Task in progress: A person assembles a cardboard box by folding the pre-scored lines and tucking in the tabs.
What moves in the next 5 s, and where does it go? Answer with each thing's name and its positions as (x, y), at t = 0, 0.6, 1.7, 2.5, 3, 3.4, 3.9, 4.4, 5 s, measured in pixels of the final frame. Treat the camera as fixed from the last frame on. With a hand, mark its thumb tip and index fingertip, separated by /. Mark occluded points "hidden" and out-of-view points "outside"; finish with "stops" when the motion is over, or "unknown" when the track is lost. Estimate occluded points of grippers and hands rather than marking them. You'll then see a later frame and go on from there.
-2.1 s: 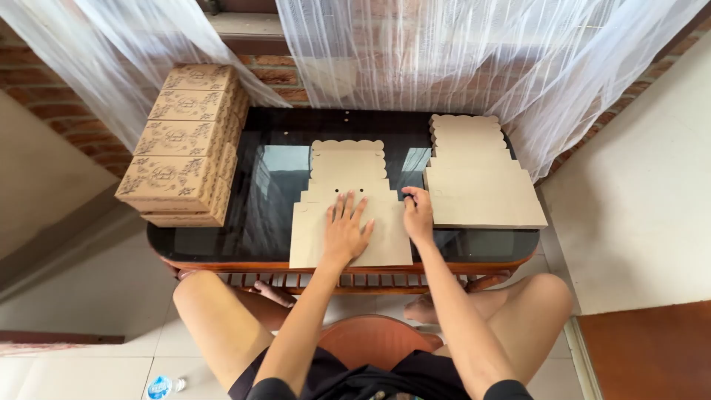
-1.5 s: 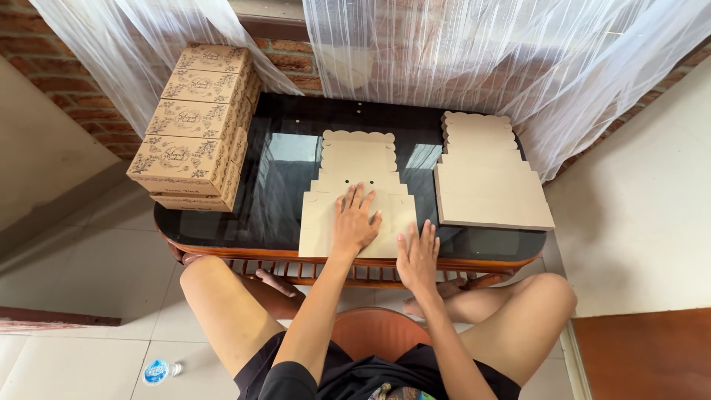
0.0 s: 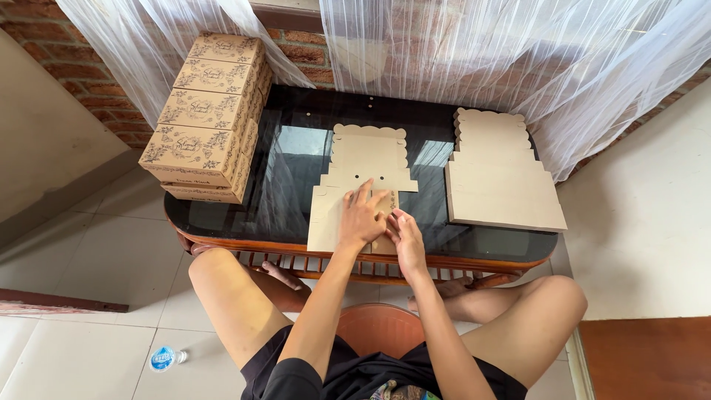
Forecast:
left hand: (383, 214)/(387, 193) (379, 213)/(386, 195) (378, 208)/(384, 192) (396, 215)/(396, 205) (389, 212)/(396, 205) (373, 195)/(382, 186) (389, 211)/(387, 196) (383, 201)/(383, 193) (382, 200)/(383, 192)
right hand: (401, 218)/(394, 209) (392, 232)/(395, 215) (388, 266)/(399, 239) (391, 260)/(411, 235) (385, 257)/(398, 233) (387, 247)/(407, 225) (417, 245)/(444, 217) (434, 182)/(431, 184) (420, 164)/(423, 177)

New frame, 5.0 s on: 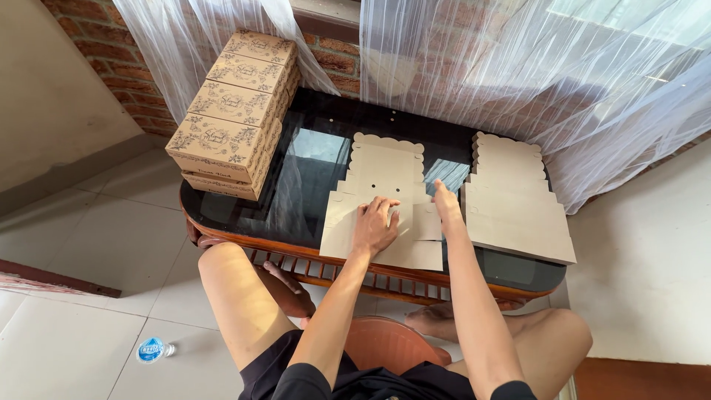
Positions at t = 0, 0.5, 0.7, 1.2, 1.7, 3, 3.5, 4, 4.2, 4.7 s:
left hand: (397, 213)/(398, 206) (396, 211)/(396, 196) (401, 208)/(397, 192) (394, 223)/(404, 195) (397, 220)/(404, 204) (395, 222)/(404, 205) (397, 221)/(404, 203) (396, 218)/(403, 203) (401, 215)/(402, 200) (368, 204)/(368, 184)
right hand: (437, 181)/(437, 194) (429, 177)/(410, 184) (411, 197)/(403, 191) (408, 205)/(410, 187) (419, 222)/(412, 198) (413, 177)/(410, 156) (411, 166)/(412, 143) (418, 197)/(411, 175) (417, 208)/(411, 191) (382, 203)/(389, 180)

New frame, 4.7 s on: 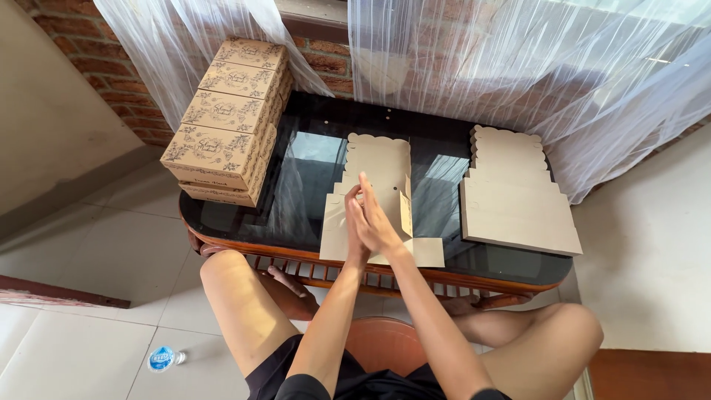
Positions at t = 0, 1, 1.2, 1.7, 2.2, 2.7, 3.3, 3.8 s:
left hand: (363, 208)/(362, 188) (364, 207)/(368, 192) (364, 207)/(368, 193) (365, 206)/(368, 192) (370, 206)/(375, 197) (326, 235)/(318, 231) (339, 217)/(327, 210) (366, 241)/(370, 215)
right hand: (377, 206)/(383, 182) (382, 205)/(380, 213) (385, 220)/(380, 224) (387, 234)/(373, 228) (398, 234)/(398, 217) stops

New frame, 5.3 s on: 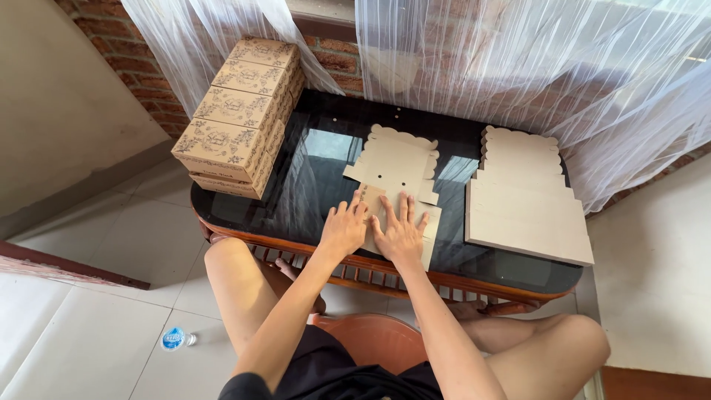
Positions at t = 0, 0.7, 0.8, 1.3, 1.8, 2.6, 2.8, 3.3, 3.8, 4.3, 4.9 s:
left hand: (359, 225)/(363, 212) (345, 262)/(344, 244) (344, 255)/(341, 241) (337, 215)/(323, 195) (358, 201)/(360, 185) (361, 191)/(357, 194) (357, 187)/(352, 195) (353, 182)/(354, 189) (355, 187)/(340, 168) (355, 186)/(357, 171) (360, 166)/(359, 146)
right hand: (372, 215)/(381, 197) (368, 220)/(376, 200) (368, 220)/(376, 200) (369, 220)/(377, 200) (369, 220)/(377, 201) (369, 221)/(378, 202) (369, 222)/(377, 203) (375, 212)/(379, 212) (364, 207)/(368, 188) stops

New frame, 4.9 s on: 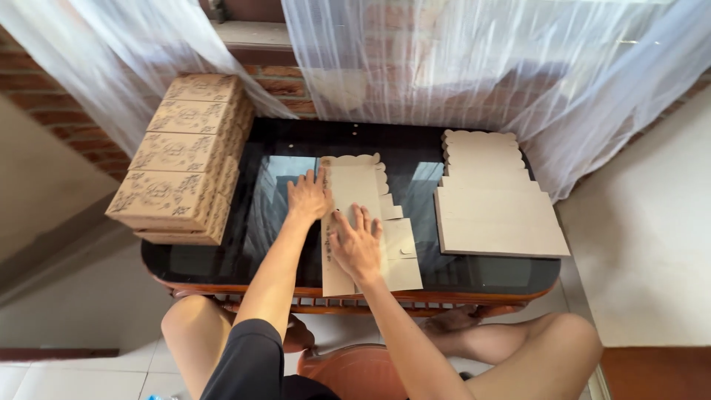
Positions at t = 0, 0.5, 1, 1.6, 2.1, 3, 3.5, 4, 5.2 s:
left hand: (325, 190)/(322, 169) (323, 187)/(321, 167) (334, 190)/(319, 164) (329, 240)/(326, 222) (331, 242)/(327, 221) (363, 255)/(355, 230) (347, 237)/(344, 204) (329, 228)/(328, 217) (363, 246)/(360, 234)
right hand: (333, 234)/(334, 212) (334, 233)/(334, 214) (333, 235)/(334, 214) (338, 232)/(344, 208) (382, 242)/(380, 222) (391, 242)/(384, 224) (391, 242)/(385, 224) (391, 243)/(386, 224) (393, 242)/(418, 212)

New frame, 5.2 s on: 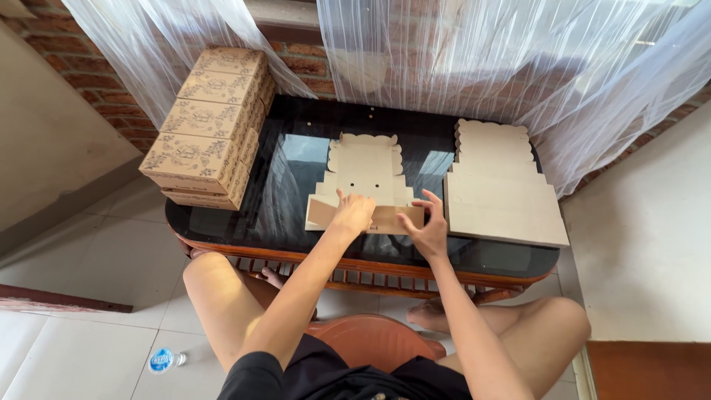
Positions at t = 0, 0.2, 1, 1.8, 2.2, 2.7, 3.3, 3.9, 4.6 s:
left hand: (369, 221)/(366, 210) (371, 224)/(367, 206) (362, 223)/(352, 209) (387, 243)/(388, 231) (404, 234)/(400, 234) (396, 221)/(387, 218) (399, 221)/(389, 217) (398, 225)/(397, 226) (392, 223)/(388, 224)
right hand: (399, 215)/(424, 190) (382, 231)/(404, 193) (390, 227)/(402, 196) (432, 207)/(424, 193) (442, 204)/(410, 204) (429, 209)/(421, 213) (421, 211)/(408, 204) (405, 214)/(397, 211) (395, 215)/(393, 220)

